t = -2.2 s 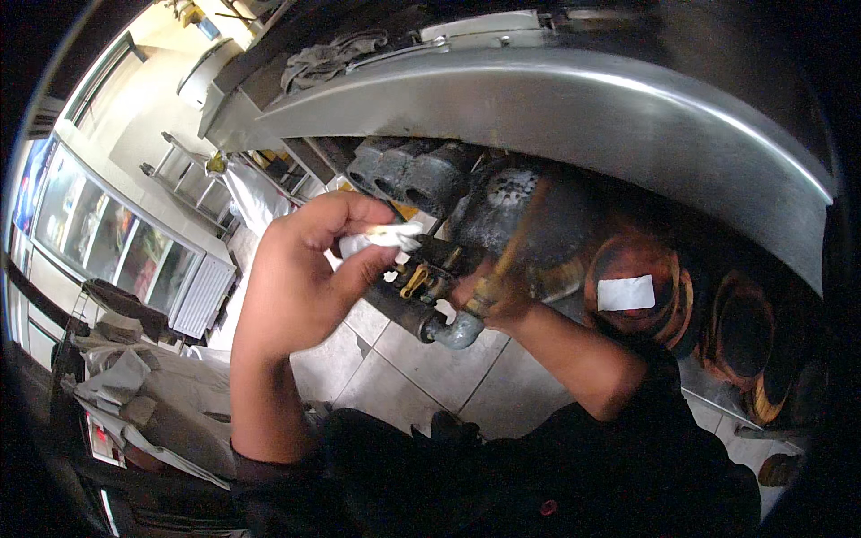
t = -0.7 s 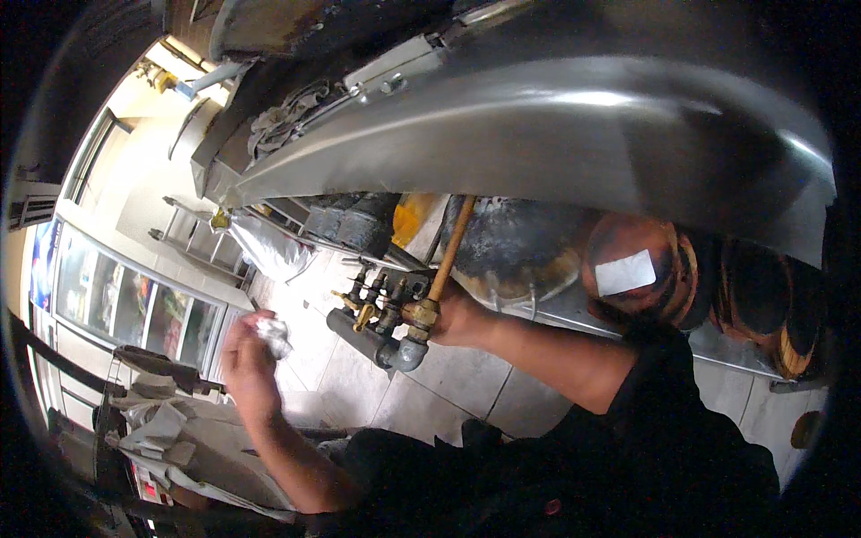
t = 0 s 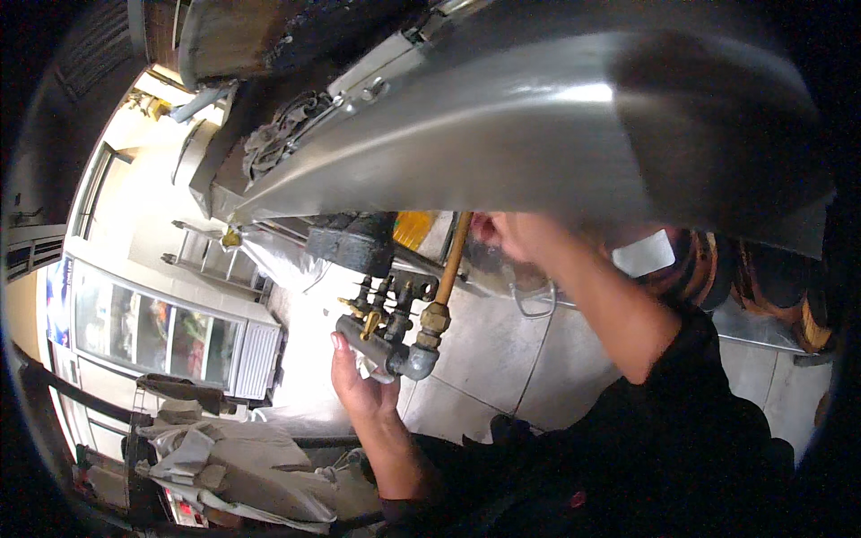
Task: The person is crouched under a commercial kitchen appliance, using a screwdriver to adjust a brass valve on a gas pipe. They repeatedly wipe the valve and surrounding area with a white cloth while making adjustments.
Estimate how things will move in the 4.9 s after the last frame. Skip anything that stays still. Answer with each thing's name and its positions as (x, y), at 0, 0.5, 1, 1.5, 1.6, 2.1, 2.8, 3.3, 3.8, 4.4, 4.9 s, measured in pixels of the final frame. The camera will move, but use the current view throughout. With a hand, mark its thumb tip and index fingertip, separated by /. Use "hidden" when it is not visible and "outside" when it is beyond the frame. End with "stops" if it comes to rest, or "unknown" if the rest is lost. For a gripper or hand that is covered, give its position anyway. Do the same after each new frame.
right hand: (466, 201)/(461, 215) (481, 203)/(478, 199) (457, 213)/(442, 210) (458, 205)/(438, 210) (460, 203)/(439, 208) (456, 209)/(436, 218) (458, 207)/(439, 217) (455, 206)/(437, 211) (455, 207)/(436, 213) (452, 208)/(435, 215) (436, 254)/(415, 252)

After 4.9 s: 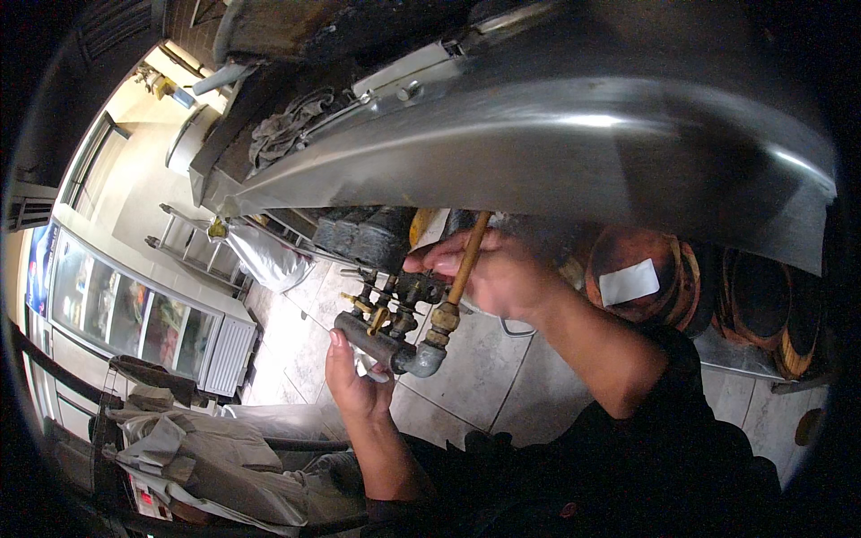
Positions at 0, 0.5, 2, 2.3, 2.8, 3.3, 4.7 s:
crumpled white cloth: (370, 366) (371, 365) (374, 365) (369, 366) (378, 355) (383, 347) (378, 371)
left hand: (330, 331)/(355, 317) (330, 329)/(357, 314) (333, 329)/(356, 315) (331, 330)/(354, 318) (352, 326)/(383, 326) (383, 338)/(384, 323) (377, 379)/(379, 377)
right hand: (444, 256)/(423, 253) (438, 270)/(426, 265) (452, 249)/(441, 248) (477, 224)/(469, 224) (441, 338)/(425, 313) (442, 326)/(421, 305) (444, 301)/(431, 300)

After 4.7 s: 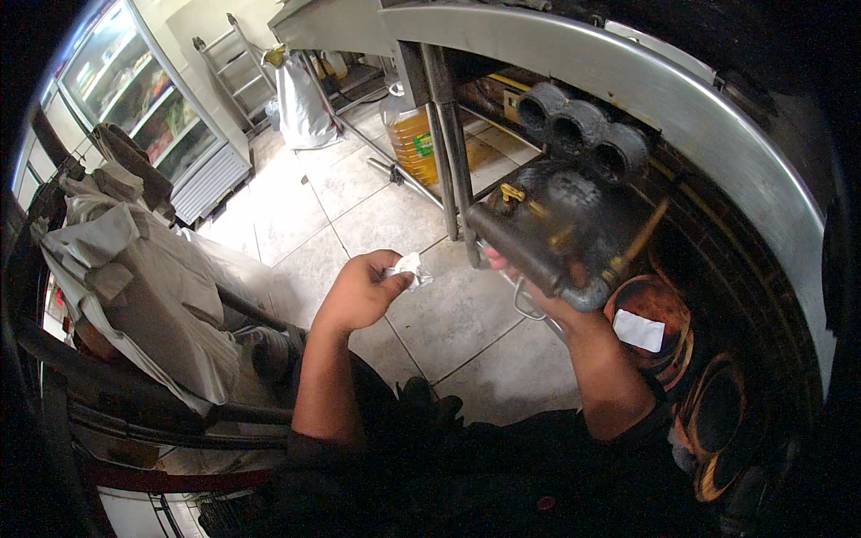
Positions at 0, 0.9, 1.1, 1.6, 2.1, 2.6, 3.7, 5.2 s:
crumpled white cloth: (409, 270) (430, 287) (427, 286) (422, 285) (418, 283) (418, 283) (420, 286) (413, 283)
left hand: (405, 278)/(406, 277) (450, 293)/(450, 284) (446, 291)/(448, 283) (441, 287)/(444, 282) (438, 284)/(442, 281) stops
right hand: (525, 240)/(508, 232) (522, 239)/(508, 235) (517, 239)/(503, 236) (505, 262)/(502, 242) (522, 241)/(506, 230) (508, 252)/(500, 238) (515, 241)/(503, 238) (509, 251)/(501, 236)

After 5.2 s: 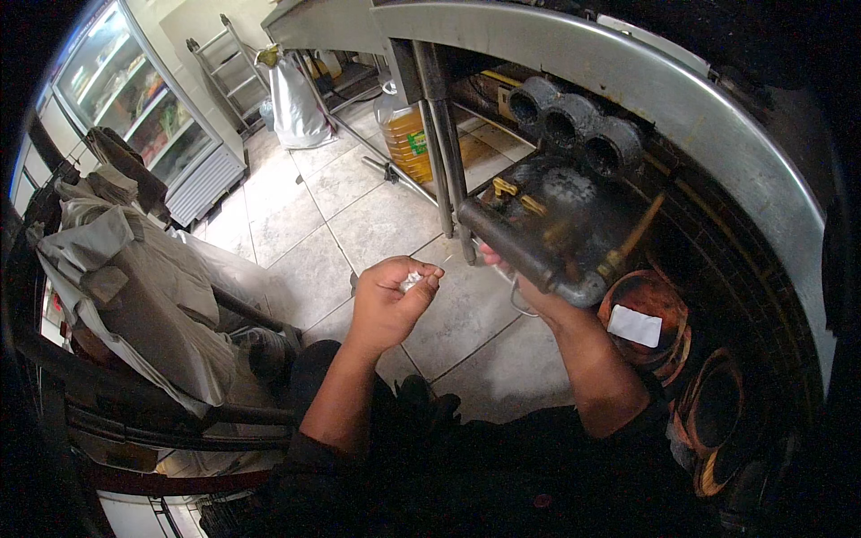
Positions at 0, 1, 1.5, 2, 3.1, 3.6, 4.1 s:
right hand: (509, 249)/(500, 234) (510, 233)/(494, 227) (512, 239)/(500, 233) (522, 234)/(505, 228) (515, 233)/(499, 228) (516, 245)/(499, 233) (504, 251)/(498, 232)

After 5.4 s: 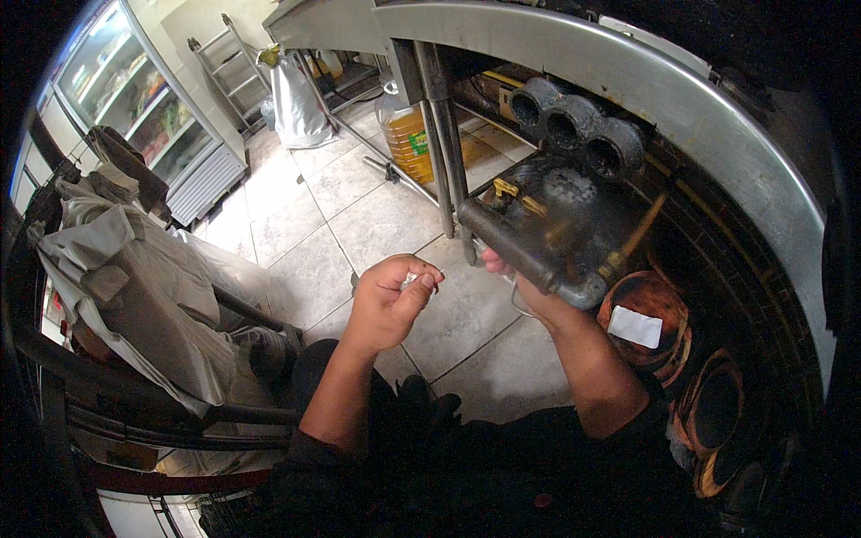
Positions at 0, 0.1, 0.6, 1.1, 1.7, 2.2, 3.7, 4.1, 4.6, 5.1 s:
crumpled white cloth: (410, 280) (412, 279) (410, 279) (410, 278) (408, 280) (415, 281) (437, 239) (442, 233) stops
left hand: (429, 277)/(437, 282) (431, 277)/(438, 281) (431, 277)/(438, 280) (433, 276)/(438, 277) (431, 276)/(436, 281) (431, 280)/(439, 284) (443, 198)/(457, 204) stops
right hand: (509, 241)/(497, 237) (509, 241)/(498, 236) (503, 245)/(496, 233) (513, 236)/(498, 231) (494, 256)/(495, 234) (510, 240)/(497, 239) (556, 202)/(549, 197) (635, 178)/(609, 161) (632, 183)/(608, 174) (630, 183)/(614, 172)

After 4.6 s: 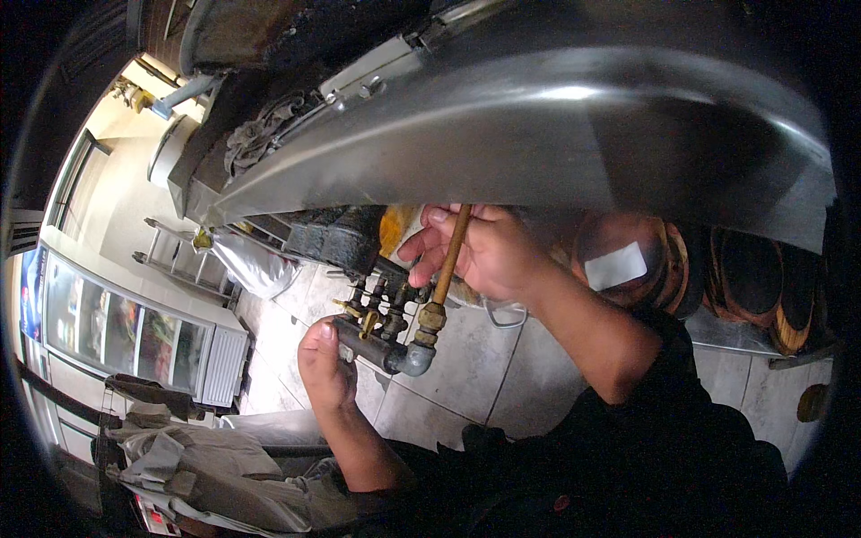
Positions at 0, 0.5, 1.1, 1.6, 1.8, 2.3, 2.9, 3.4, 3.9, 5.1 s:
right hand: (440, 210)/(415, 222) (446, 205)/(426, 209) (453, 199)/(430, 206) (452, 200)/(428, 205) (450, 199)/(427, 203) (451, 201)/(430, 204) (448, 202)/(429, 205) (448, 203)/(428, 206) (446, 203)/(430, 199) (412, 275)/(397, 269)

